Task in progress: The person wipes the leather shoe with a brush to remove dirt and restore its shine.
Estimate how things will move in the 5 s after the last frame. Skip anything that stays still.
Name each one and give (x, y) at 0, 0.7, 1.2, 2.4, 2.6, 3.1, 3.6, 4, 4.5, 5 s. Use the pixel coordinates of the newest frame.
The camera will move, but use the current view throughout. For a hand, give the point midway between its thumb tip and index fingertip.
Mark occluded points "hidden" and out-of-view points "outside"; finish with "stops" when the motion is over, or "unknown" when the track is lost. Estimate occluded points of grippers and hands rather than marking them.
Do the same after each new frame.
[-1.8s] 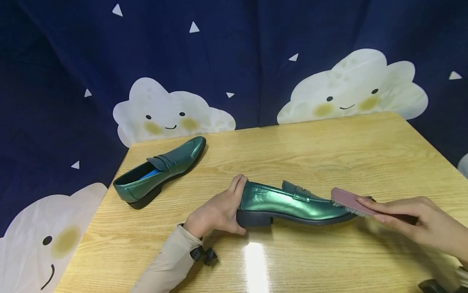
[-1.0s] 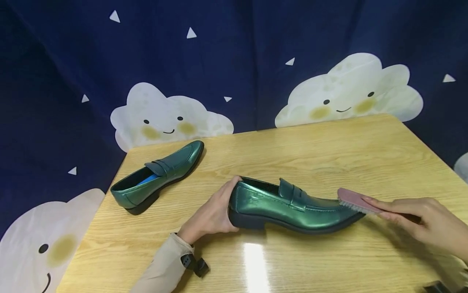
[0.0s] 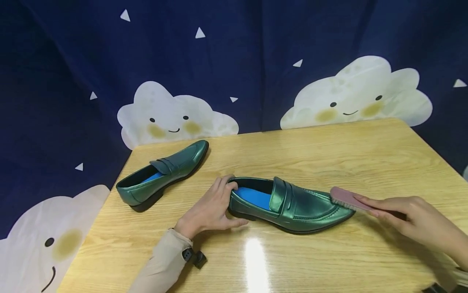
pink shoe brush: (362, 204) (348, 203) (352, 212) (369, 208) (372, 201) (373, 198) (373, 195) (355, 219) (359, 209) (357, 208)
left hand: (244, 203) (259, 201) stops
right hand: (370, 209) (359, 208) (360, 217) (377, 212) (378, 204) (377, 203) (374, 202) (366, 220) stops

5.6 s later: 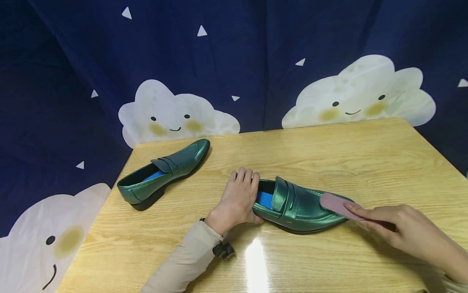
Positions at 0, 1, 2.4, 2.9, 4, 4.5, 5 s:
pink shoe brush: (350, 211) (350, 210) (340, 219) (321, 225) (357, 211) (337, 223) (338, 214)
right hand: (359, 219) (357, 218) (346, 225) (328, 231) (372, 222) (346, 228) (347, 217)

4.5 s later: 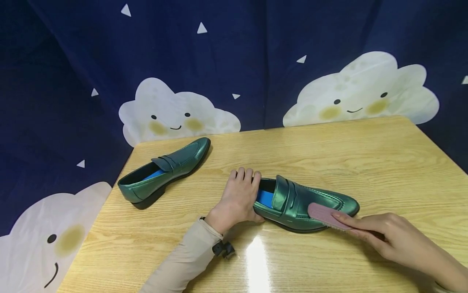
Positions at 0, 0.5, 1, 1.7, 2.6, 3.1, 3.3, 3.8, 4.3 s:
pink shoe brush: (338, 221) (340, 212) (332, 221) (337, 210) (335, 211) (354, 198) (348, 206) (346, 204) (343, 199)
right hand: (347, 226) (348, 216) (341, 224) (344, 216) (343, 217) (359, 204) (356, 212) (353, 211) (346, 206)

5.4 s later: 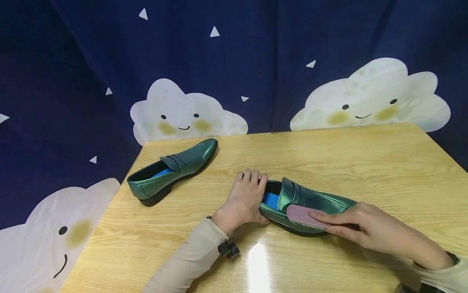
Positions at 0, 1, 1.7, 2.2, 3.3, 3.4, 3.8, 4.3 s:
pink shoe brush: (317, 219) (311, 200) (301, 195) (300, 204) (306, 193) (309, 189) (310, 195) (309, 207)
right hand: (324, 221) (316, 203) (306, 197) (305, 206) (312, 196) (314, 192) (315, 200) (317, 207)

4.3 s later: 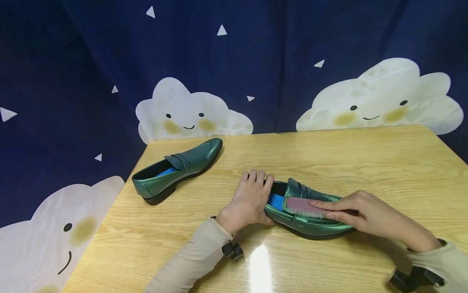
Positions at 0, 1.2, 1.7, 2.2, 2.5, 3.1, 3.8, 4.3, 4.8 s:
green leather loafer: (303, 210) (303, 210) (301, 208) (309, 196) (311, 186) (305, 187) (303, 209) stops
pink shoe brush: (316, 209) (331, 213) (333, 209) (339, 195) (337, 192) (312, 180) (281, 192) (275, 196) (274, 196)
left hand: (274, 201) (277, 199) (266, 180) (270, 169) (272, 165) (263, 179) (256, 198) (255, 202) (251, 206)
right hand: (324, 210) (338, 214) (339, 212) (346, 199) (345, 196) (318, 184) (281, 193) (277, 200) (276, 200)

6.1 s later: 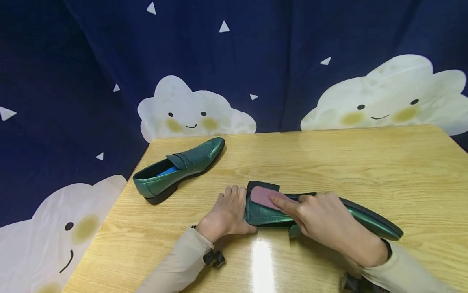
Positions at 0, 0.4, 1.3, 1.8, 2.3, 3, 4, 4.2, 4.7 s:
pink shoe brush: (276, 200) (272, 218) (285, 198) (280, 207) (284, 203) (287, 206) (294, 211) (298, 208) (302, 206)
right hand: (279, 207) (274, 217) (284, 205) (283, 211) (284, 211) (288, 211) (298, 215) (302, 213) (306, 211)

